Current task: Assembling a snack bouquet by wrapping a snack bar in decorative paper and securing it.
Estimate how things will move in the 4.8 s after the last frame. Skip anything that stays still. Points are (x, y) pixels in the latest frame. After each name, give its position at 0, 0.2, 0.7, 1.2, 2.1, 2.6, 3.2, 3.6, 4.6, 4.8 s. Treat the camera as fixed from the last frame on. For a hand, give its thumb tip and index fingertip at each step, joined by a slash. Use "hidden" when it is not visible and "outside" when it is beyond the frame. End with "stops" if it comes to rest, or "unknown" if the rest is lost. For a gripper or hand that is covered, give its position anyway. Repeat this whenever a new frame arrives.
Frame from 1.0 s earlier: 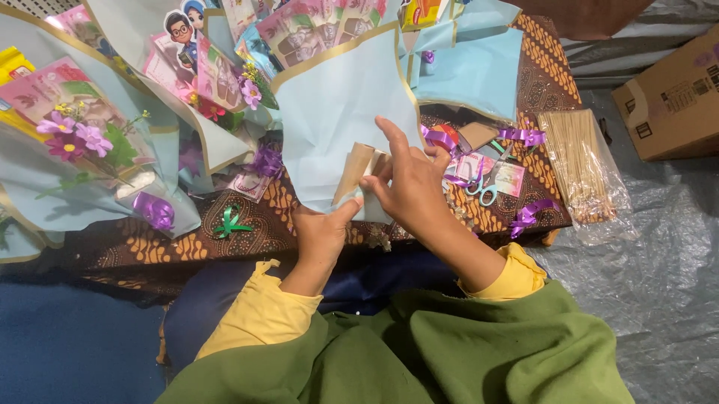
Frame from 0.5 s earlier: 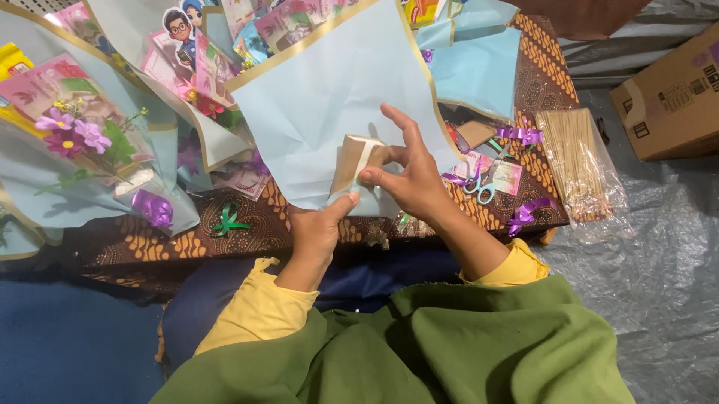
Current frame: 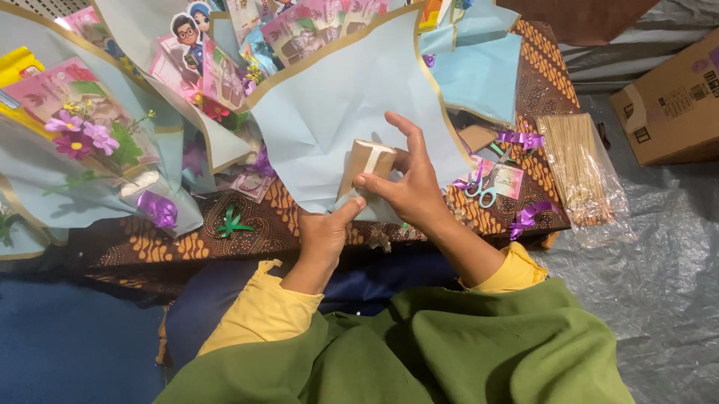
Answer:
light blue gold-edged wrapping paper: (348, 110) (343, 106) (321, 95) (344, 92) (327, 92) (334, 100) (334, 101) (351, 96) (377, 105) (400, 99)
brown taped bar with white end: (366, 169) (367, 169) (338, 154) (360, 170) (337, 152) (355, 164) (352, 160) (360, 165) (375, 165) (389, 159)
left hand: (371, 204)/(337, 172) (370, 207)/(340, 178) (341, 189)/(317, 157) (358, 201)/(334, 167) (351, 187)/(321, 158) (360, 198)/(327, 166) (359, 196)/(325, 166) (363, 202)/(333, 166) (372, 198)/(347, 165) (383, 205)/(357, 172)
right hand: (356, 182)/(391, 107) (357, 179)/(382, 107) (463, 120)/(461, 108) (386, 179)/(393, 169) (367, 186)/(375, 171) (381, 180)/(388, 190) (377, 194)/(375, 186) (378, 196)/(397, 187) (373, 200)/(391, 180) (386, 194)/(400, 179)

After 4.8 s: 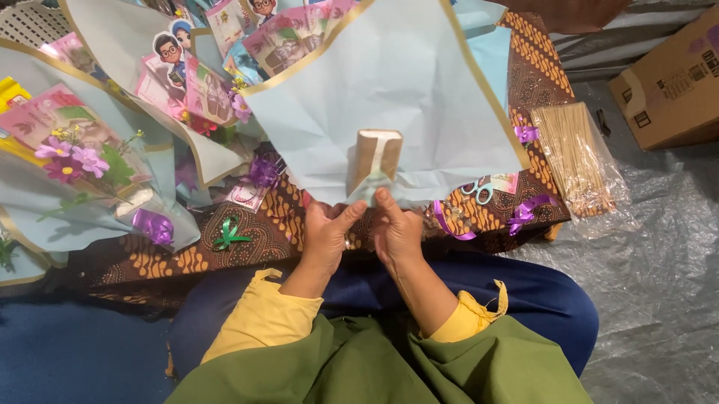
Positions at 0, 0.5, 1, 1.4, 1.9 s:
light blue gold-edged wrapping paper: (382, 99) (351, 108) (380, 144) (385, 149) (396, 149)
brown taped bar with white end: (375, 159) (363, 159) (386, 183) (385, 186) (383, 188)
left hand: (372, 206)/(346, 174) (349, 204)/(341, 198) (367, 207)/(363, 207) (360, 207)/(360, 210) (364, 210)/(358, 236)
right hand: (375, 194)/(389, 179) (426, 176)/(480, 166) (379, 188)/(391, 157) (381, 192)/(388, 163) (364, 208)/(383, 162)

